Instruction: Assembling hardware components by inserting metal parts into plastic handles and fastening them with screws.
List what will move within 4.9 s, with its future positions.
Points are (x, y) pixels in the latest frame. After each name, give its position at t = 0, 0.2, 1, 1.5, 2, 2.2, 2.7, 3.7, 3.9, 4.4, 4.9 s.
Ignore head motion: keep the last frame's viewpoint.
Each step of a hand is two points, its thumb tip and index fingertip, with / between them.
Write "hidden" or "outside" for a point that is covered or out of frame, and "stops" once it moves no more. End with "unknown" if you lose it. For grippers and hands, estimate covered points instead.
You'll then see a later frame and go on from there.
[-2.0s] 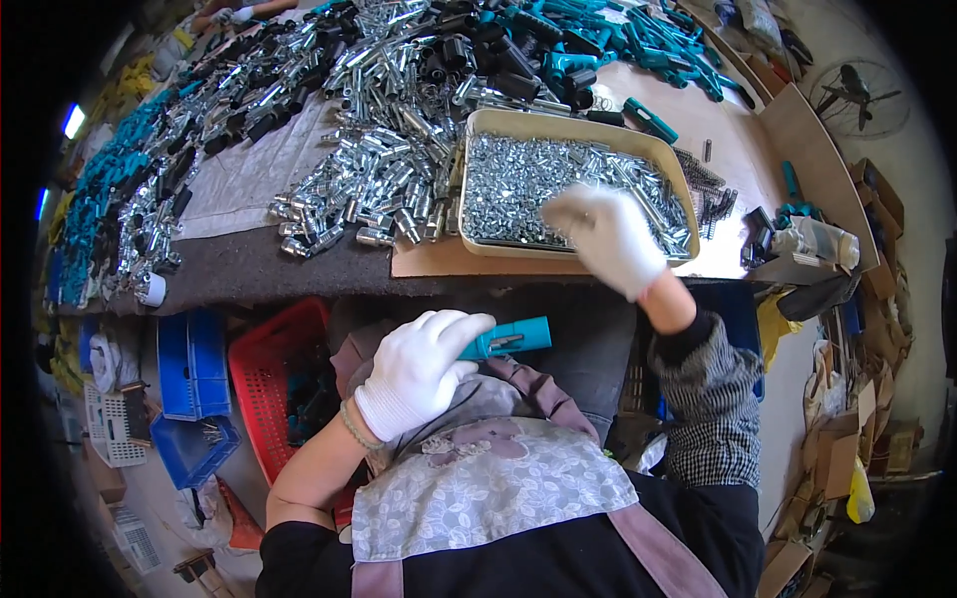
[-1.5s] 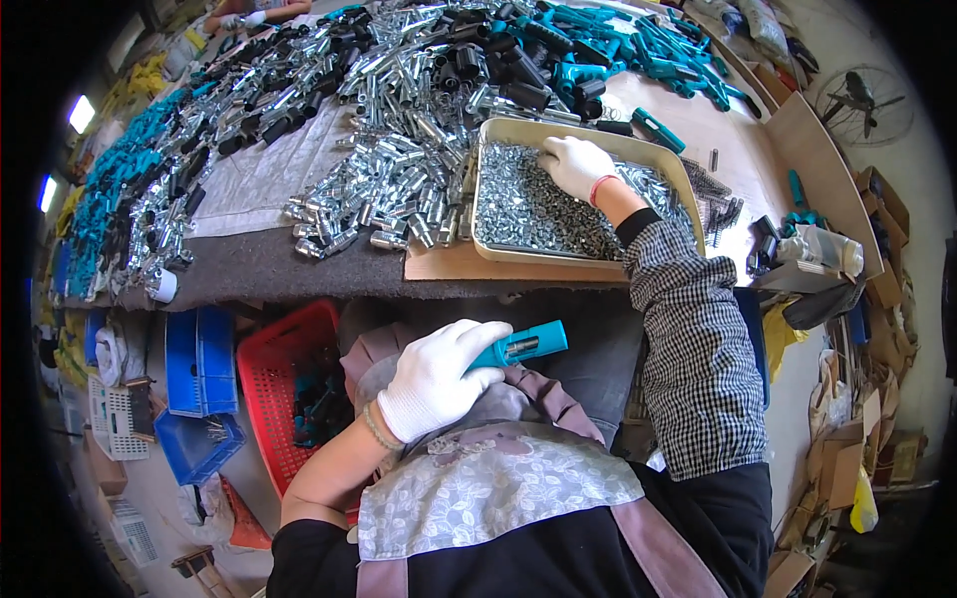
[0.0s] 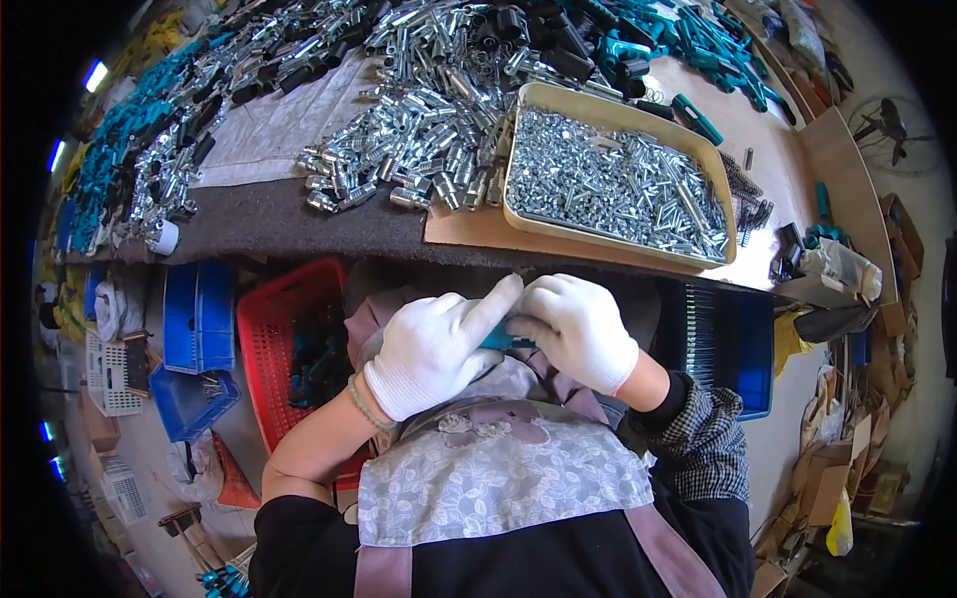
teal tool housing with metal barrel: (505, 338) (502, 332) (511, 309) (497, 278) (494, 254) (501, 269) (491, 267) (509, 289) (520, 297) (534, 313) (522, 298)
black grip sleeve: hidden hidden hidden hidden hidden hidden hidden (608, 183) (600, 209) (598, 253) (596, 260)
left hand: (492, 359)/(512, 276) (490, 352)/(511, 273) (487, 343)/(495, 296) (480, 320)/(476, 270) (481, 299)/(481, 258) (484, 312)/(489, 269) (455, 283)/(496, 266) (481, 302)/(510, 285) (496, 310)/(518, 290) (509, 342)/(517, 303) (509, 314)/(518, 288)
right hand: (513, 330)/(515, 311) (515, 352)/(506, 309) (542, 182)/(547, 179) (544, 173)/(549, 172) (499, 278)/(514, 269) (502, 285)/(508, 274) (609, 110)/(606, 102) (603, 220)/(622, 150) (579, 261)/(622, 171) (634, 253)/(617, 208) (603, 266)/(598, 229)

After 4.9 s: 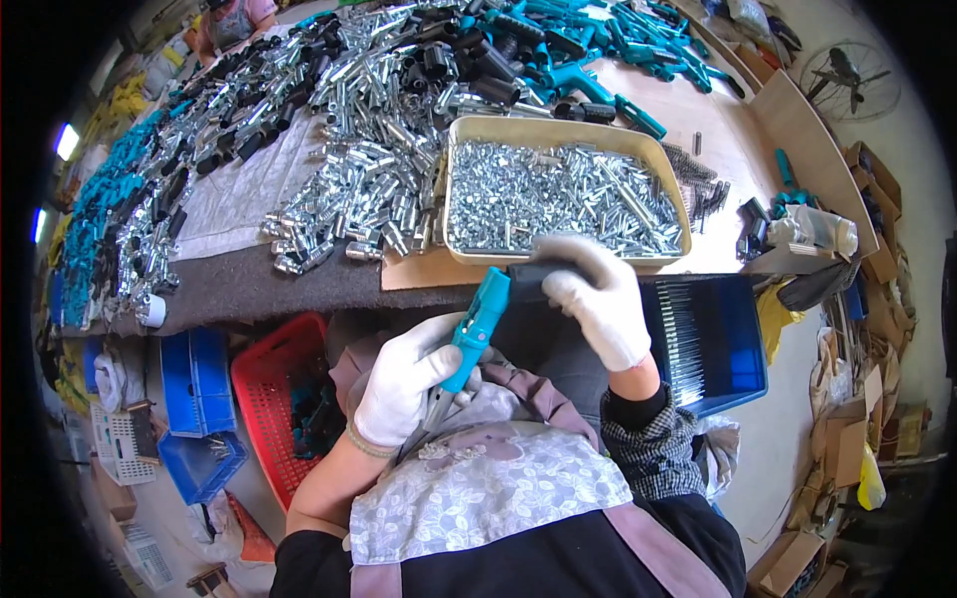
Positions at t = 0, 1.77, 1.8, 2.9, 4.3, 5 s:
teal tool housing with metal barrel: (474, 329) (486, 318) (491, 310) (416, 360) (406, 431) (418, 407)
black grip sleeve: (541, 280) (503, 307) (504, 303) (437, 344) (436, 424) (379, 356)
teal pistol-grip handle: (580, 79) (580, 79) (580, 79) (548, 273) (508, 402) (415, 319)
left hand: (457, 347)/(474, 319) (519, 347)/(499, 281) (519, 342)/(497, 278) (450, 379)/(431, 317) (416, 433)/(420, 410) (397, 366)/(383, 350)
right hand: (548, 285)/(539, 249) (537, 270)/(528, 259) (542, 253)/(528, 248) (553, 298)/(559, 229) (508, 330)/(471, 308) (480, 362)/(445, 336)

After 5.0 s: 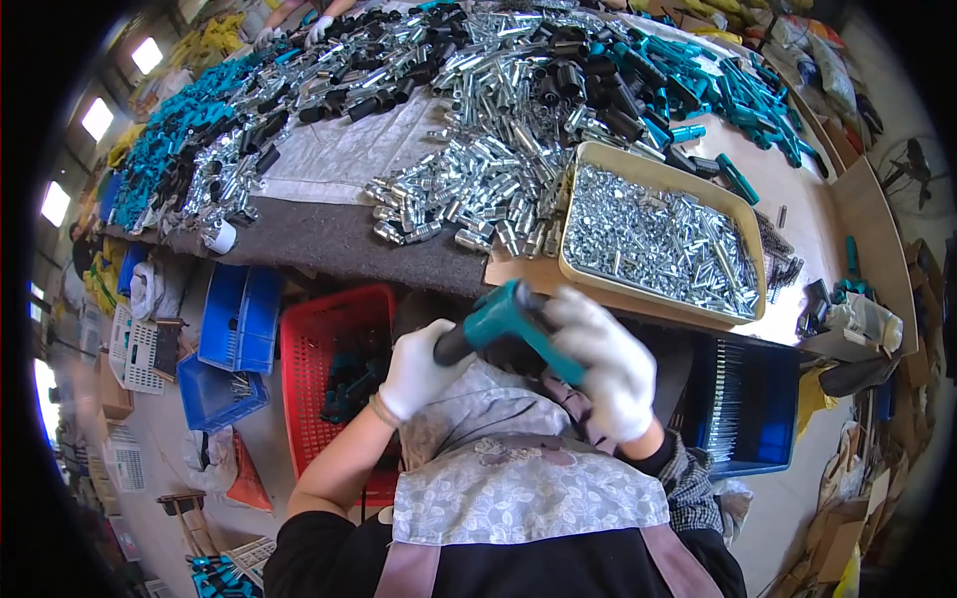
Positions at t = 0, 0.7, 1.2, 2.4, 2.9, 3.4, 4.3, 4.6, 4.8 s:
teal tool housing with metal barrel: (484, 403) (505, 381) (551, 351) (541, 382) (545, 387) (550, 386) hidden hidden hidden
black grip sleeve: (455, 345) (529, 396) (564, 394) hidden hidden hidden hidden hidden hidden
teal pistol-grip handle: (513, 318) (580, 421) (581, 427) (632, 390) (638, 390) (638, 376) (611, 355) (601, 348) (567, 362)
silver metal nozzle: hidden hidden hidden (477, 353) (488, 369) (481, 374) hidden hidden hidden
left hand: (470, 359)/(461, 341) (496, 379)/(511, 361) (463, 256)/(469, 243) (484, 367)/(479, 339) (474, 387)/(497, 375) (493, 395)/(491, 362) (518, 521)/(524, 522) (511, 356)/(532, 363) (516, 476)/(527, 467)
right hand: (579, 371)/(554, 340) (509, 380)/(499, 363) (541, 365)/(524, 337) (515, 390)/(517, 362) (518, 397)/(522, 367) (523, 399)/(525, 378) (508, 455)/(485, 434) (494, 378)/(500, 363) (530, 491)/(499, 483)

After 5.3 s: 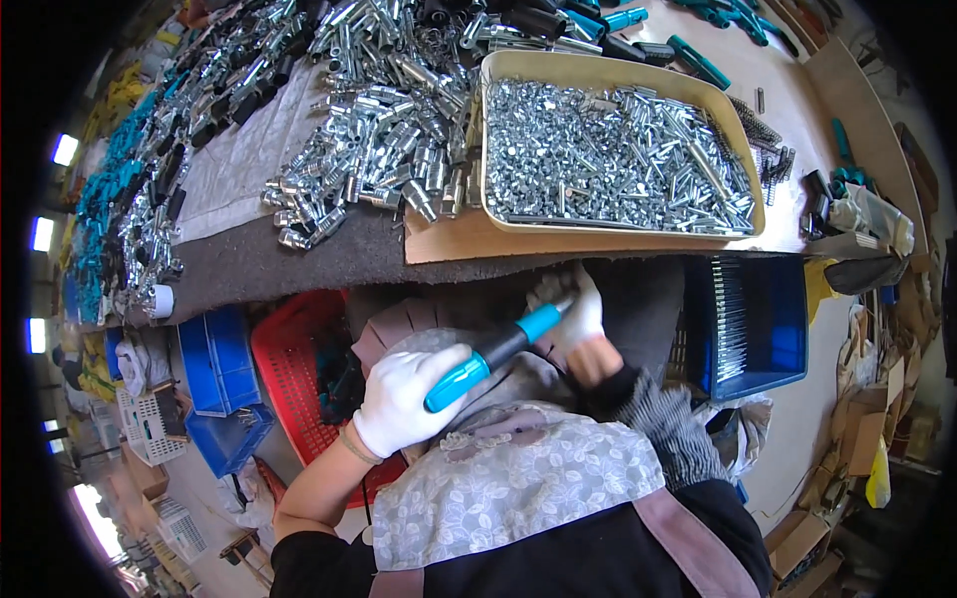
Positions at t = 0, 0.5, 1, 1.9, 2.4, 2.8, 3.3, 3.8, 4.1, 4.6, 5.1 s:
teal tool housing with metal barrel: (538, 321) (513, 328) (531, 311) (391, 313) (290, 315) hidden hidden hidden hidden hidden hidden
black grip sleeve: (504, 345) (495, 341) (522, 322) (377, 331) (276, 335) hidden hidden hidden hidden hidden hidden
teal pistol-grip handle: (455, 383) hidden hidden hidden (252, 374) (339, 370) hidden hidden hidden hidden hidden
slotted metal barrel: hidden hidden hidden hidden hidden hidden hidden hidden hidden (331, 50) (293, 197)
inner metal tube: hidden hidden hidden hidden hidden hidden hidden hidden hidden outside (353, 161)
left hand: (470, 391)/(477, 349) (503, 356)/(494, 325) (527, 338)/(518, 316) (528, 320)/(520, 309) (273, 406)/(256, 377) (338, 393)/(325, 373) (321, 346)/(319, 323) (366, 76)/(375, 66) (335, 67)/(341, 61) (303, 51)/(304, 41) (254, 214)/(271, 182)
right hand: (577, 266)/(567, 281) (519, 283)/(512, 280) (520, 292)/(514, 281) (513, 273)/(521, 264) (580, 283)/(571, 281) (547, 296)/(539, 294) (481, 323)/(464, 320) (450, 55)/(452, 55) (437, 72)/(449, 68) outside (390, 154)/(389, 129)

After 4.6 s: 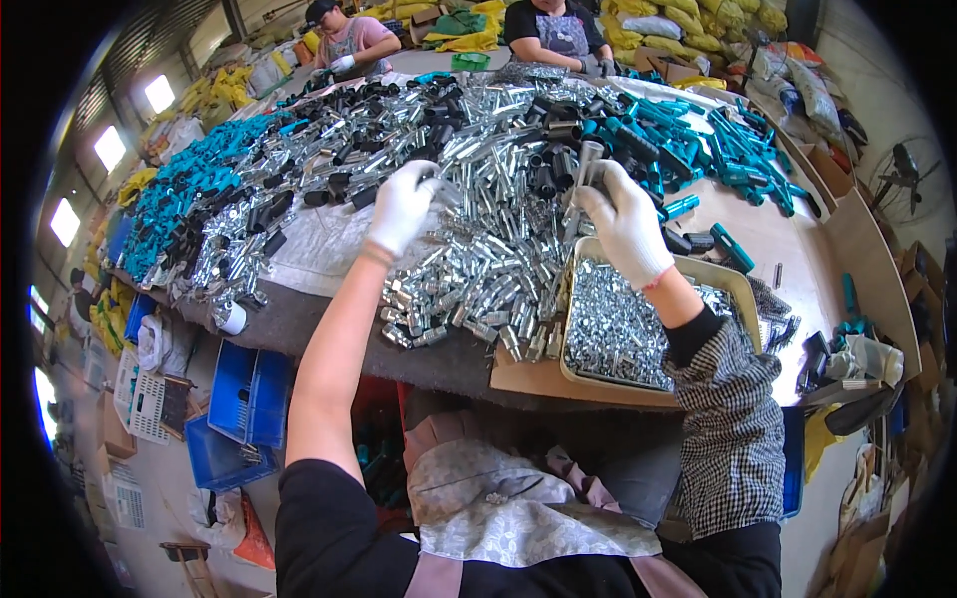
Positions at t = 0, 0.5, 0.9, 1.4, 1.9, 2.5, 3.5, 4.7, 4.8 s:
slotted metal barrel: (446, 191) (415, 315) (442, 374) (454, 422) (490, 412) (446, 396) (563, 481) (550, 484) (548, 484)
inner metal tube: (585, 176) (474, 308) (489, 353) (506, 404) (521, 446) (504, 407) hidden hidden hidden
left hand: (424, 184)/(425, 172) (383, 316)/(396, 294) (454, 396)/(458, 366) (466, 445)/(460, 416) (493, 420)/(483, 372) (427, 394)/(421, 358) (561, 493)/(567, 475) (542, 493)/(551, 474) (542, 493)/(550, 474)
right hand: (565, 196)/(569, 185) (503, 312)/(503, 293) (430, 360)/(455, 342) (453, 214)/(467, 203) (577, 221)/(575, 201) (589, 354)/(578, 328) (692, 446)/(690, 437) (714, 515)/(715, 511) (713, 515)/(715, 512)

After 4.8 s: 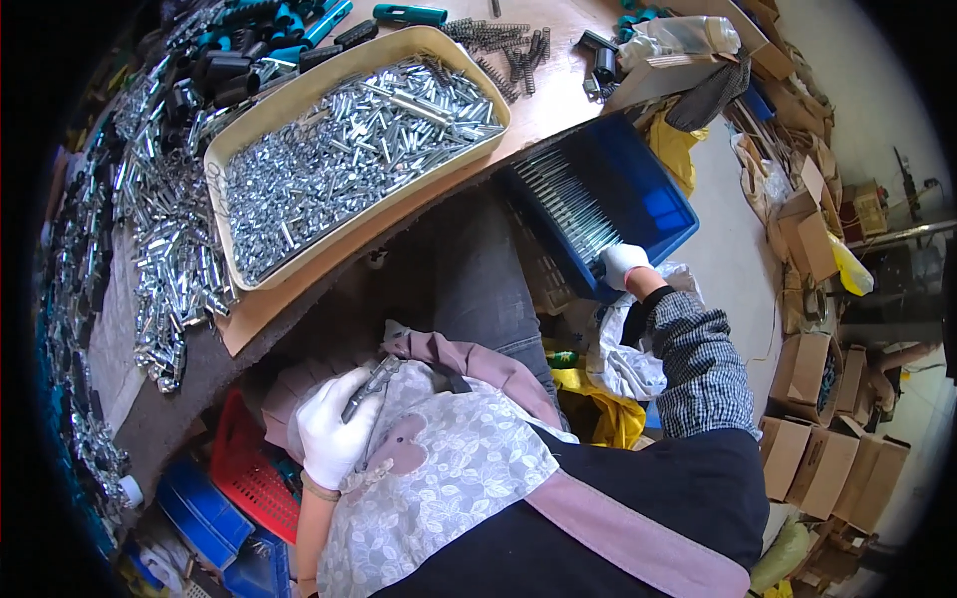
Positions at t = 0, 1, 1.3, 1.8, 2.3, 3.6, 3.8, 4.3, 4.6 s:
slotted metal barrel: (369, 387) (287, 377) (279, 391) (285, 397) (294, 412) (321, 400) (324, 403) (334, 398) (327, 386)
thin metal firing rod: hidden (326, 379) (323, 390) (325, 397) (365, 308) hidden hidden hidden hidden
dark coil spring: hidden (289, 333) (280, 347) (291, 350) (307, 366) (339, 361) (345, 364) (345, 358) (346, 355)
left hand: (373, 400)/(362, 377) (296, 410)/(278, 384) (288, 420)/(274, 397) (289, 422)/(274, 399) (310, 433)/(283, 407) (331, 416)/(310, 395) (334, 418)/(316, 398) (327, 424)/(320, 398) (323, 419)/(314, 393)
right hand: (610, 274)/(610, 269) (348, 378)/(328, 364) (343, 395)/(327, 379) (341, 391)/(337, 383) (390, 294)/(386, 291) (378, 383)/(349, 357) (391, 382)/(357, 361) (387, 382)/(345, 371) (394, 146)/(363, 131)

